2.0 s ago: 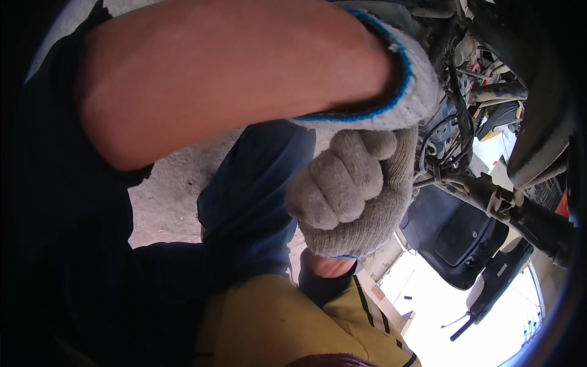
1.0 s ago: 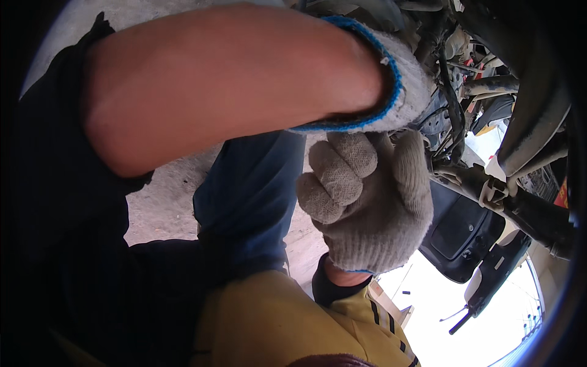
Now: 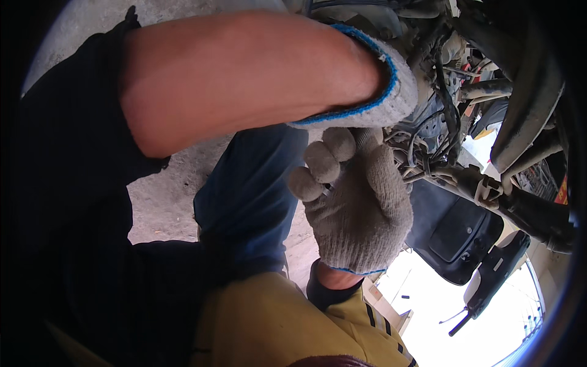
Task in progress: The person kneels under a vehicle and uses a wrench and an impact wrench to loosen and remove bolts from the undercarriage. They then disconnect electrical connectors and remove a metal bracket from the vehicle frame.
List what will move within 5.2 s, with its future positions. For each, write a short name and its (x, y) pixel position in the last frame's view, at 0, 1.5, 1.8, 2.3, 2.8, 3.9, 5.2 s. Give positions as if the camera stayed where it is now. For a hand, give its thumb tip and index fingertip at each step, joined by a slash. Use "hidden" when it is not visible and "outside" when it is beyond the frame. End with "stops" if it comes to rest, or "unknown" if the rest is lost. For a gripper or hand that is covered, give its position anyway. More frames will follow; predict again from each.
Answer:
long metal socket extension bar: (327, 191) hidden hidden hidden hidden (359, 210) hidden
left hand: (409, 107)/(376, 111) (395, 100)/(374, 102) (401, 100)/(377, 102) (399, 99)/(373, 97) (362, 97)/(366, 89) (352, 165)/(332, 145) (372, 105)/(351, 105)
right hand: (393, 122)/(364, 109) (401, 115)/(363, 120) (391, 111)/(366, 137) (385, 107)/(361, 134) (376, 108)/(360, 135) (280, 214)/(276, 227) (345, 127)/(343, 105)

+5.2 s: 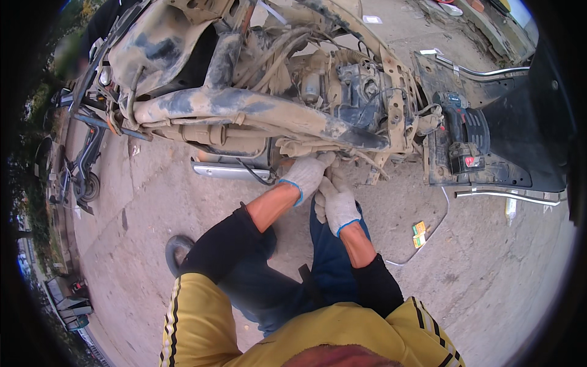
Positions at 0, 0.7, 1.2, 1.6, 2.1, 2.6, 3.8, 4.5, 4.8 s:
long metal socket extension bar: hidden hidden hidden (330, 188) (328, 183) (328, 183) (327, 176) (320, 172) (317, 174)
blue-gray cordless impact wrench: (458, 130) (458, 130) (458, 130) (458, 130) (453, 116) (493, 135) (354, 234) stops
left hand: (329, 155)/(332, 164) (323, 160)/(325, 170) (331, 161)/(336, 171) (328, 155)/(336, 166) (313, 174)/(309, 172) (311, 183)/(312, 177) (340, 183)/(349, 178) (343, 175)/(348, 177) (340, 171)/(348, 177)
right hand: (320, 180)/(320, 170) (327, 163)/(317, 182) (331, 167)/(327, 184) (373, 206)/(374, 201) (453, 129)/(463, 112) (486, 144)/(506, 120) (348, 226)/(356, 211) (339, 224)/(346, 215) (337, 226)/(345, 216)

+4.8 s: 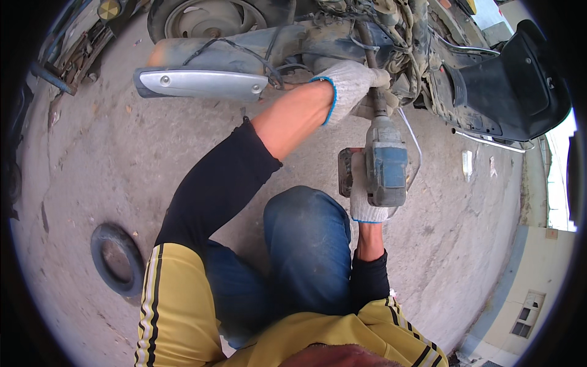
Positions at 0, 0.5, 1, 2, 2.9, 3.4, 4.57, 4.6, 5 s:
long metal socket extension bar: (373, 66) (375, 69) (376, 74) (377, 73) (389, 80) (400, 98) (329, 104) (328, 101) (325, 92)
blue-gray cordless impact wrench: (384, 162) (382, 162) (386, 162) (398, 161) (412, 161) (407, 179) (348, 197) (346, 194) (331, 177)
left hand: (387, 75)/(387, 87) (386, 68)/(387, 82) (383, 61)/(385, 74) (377, 56)/(379, 66) (395, 67)/(376, 71) (406, 80)/(404, 84) (335, 58)/(336, 62) (335, 56)/(336, 60) (337, 64)/(331, 54)
right hand: (358, 158)/(366, 145) (374, 163)/(370, 147) (371, 162)/(368, 147) (365, 163)/(375, 149) (375, 161)/(385, 144) (378, 173)/(390, 158) (337, 184)/(335, 170) (339, 179)/(333, 165) (355, 169)/(331, 154)

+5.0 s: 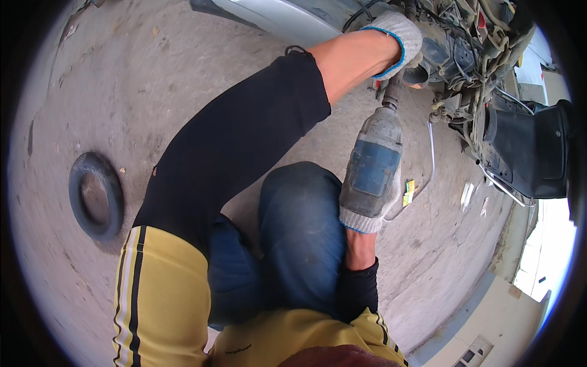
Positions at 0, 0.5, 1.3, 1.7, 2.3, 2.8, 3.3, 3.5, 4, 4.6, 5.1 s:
long metal socket extension bar: (396, 78) (387, 82) (396, 87) (393, 83) (401, 78) (401, 85) (396, 82) (392, 77) (390, 70) (392, 70) (416, 160)
blue-gray cordless impact wrench: (373, 163) (368, 152) (383, 163) (377, 155) (393, 154) (387, 156) (382, 150) (381, 147) (379, 150) (370, 160) (409, 263)
left hand: (402, 57)/(399, 46) (400, 41)/(394, 37) (408, 58)/(400, 54) (417, 72)/(403, 50) (406, 56)/(403, 49) (411, 51)/(407, 49) (412, 72)/(403, 50) (415, 52)/(408, 51) (395, 42)/(395, 43) (408, 49)/(406, 55) (415, 71)/(416, 85)
right hand: (398, 163)/(381, 140) (392, 157)/(376, 132) (363, 159)/(370, 140) (397, 155)/(382, 134) (357, 141)/(367, 130) (380, 147)/(381, 133) (380, 143)/(380, 125) (401, 149)/(384, 125) (396, 146)/(384, 129) (389, 143)/(377, 129) (390, 247)/(394, 241)

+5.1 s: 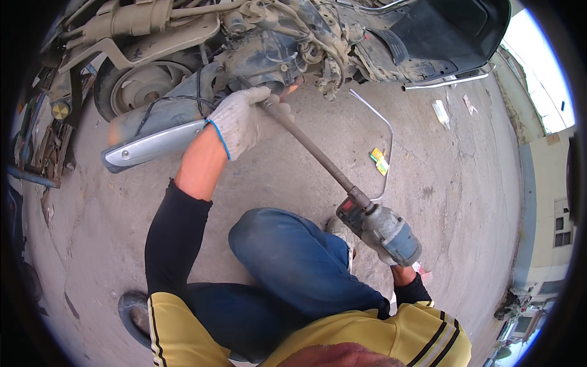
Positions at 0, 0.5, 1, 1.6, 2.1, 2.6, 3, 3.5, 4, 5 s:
long metal socket extension bar: (316, 154) (396, 148) (382, 114) (381, 126) stops
blue-gray cordless impact wrench: (390, 233) (422, 217) (380, 159) (383, 163) stops
left hand: (265, 89)/(276, 96) (301, 140)/(294, 148) (275, 130)/(272, 123) (276, 14)/outside (274, 14)/outside (269, 19)/outside (273, 23)/(285, 3) (287, 28)/(296, 12) (287, 36)/(287, 33) (293, 41)/(293, 34)
right hand: (366, 231)/(366, 223) (407, 217)/(412, 206) (381, 163)/(385, 155) (366, 54)/(365, 51) (360, 53)/(358, 52) (363, 54)/(361, 50) (362, 55)/(361, 50) (365, 57)/(364, 53) (368, 63)/(366, 57) (365, 58)/(364, 56)

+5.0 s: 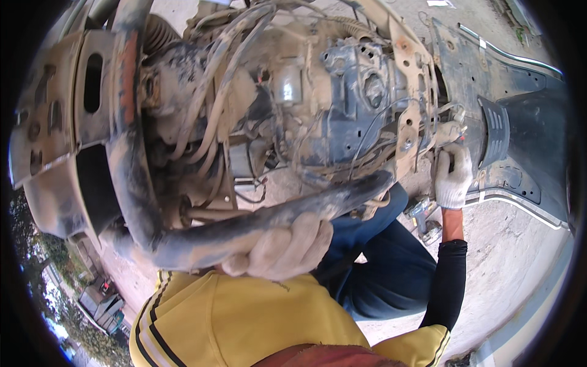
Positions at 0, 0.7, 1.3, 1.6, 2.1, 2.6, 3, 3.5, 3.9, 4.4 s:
thin dusty cable: (374, 203) (374, 203) (374, 203) (374, 203) (374, 203) (366, 212) (363, 215) (368, 219) (362, 214) (371, 208)
left hand: (315, 224)/(317, 216) (319, 209)/(315, 211) (315, 214)/(321, 215) (248, 300)/(254, 304) (340, 229)/(348, 209) (345, 219)/(356, 202) (345, 206)/(352, 202) (349, 201)/(353, 204) (350, 211)/(356, 208) (285, 223)/(292, 216)
right hand: (447, 153)/(447, 150) (425, 158)/(439, 137) (381, 168)/(374, 155) (396, 164)/(393, 153) (400, 206)/(402, 189) (374, 228)/(378, 223) (365, 228)/(366, 225) (371, 229)/(369, 227) (368, 230)/(374, 227) (398, 200)/(400, 192)

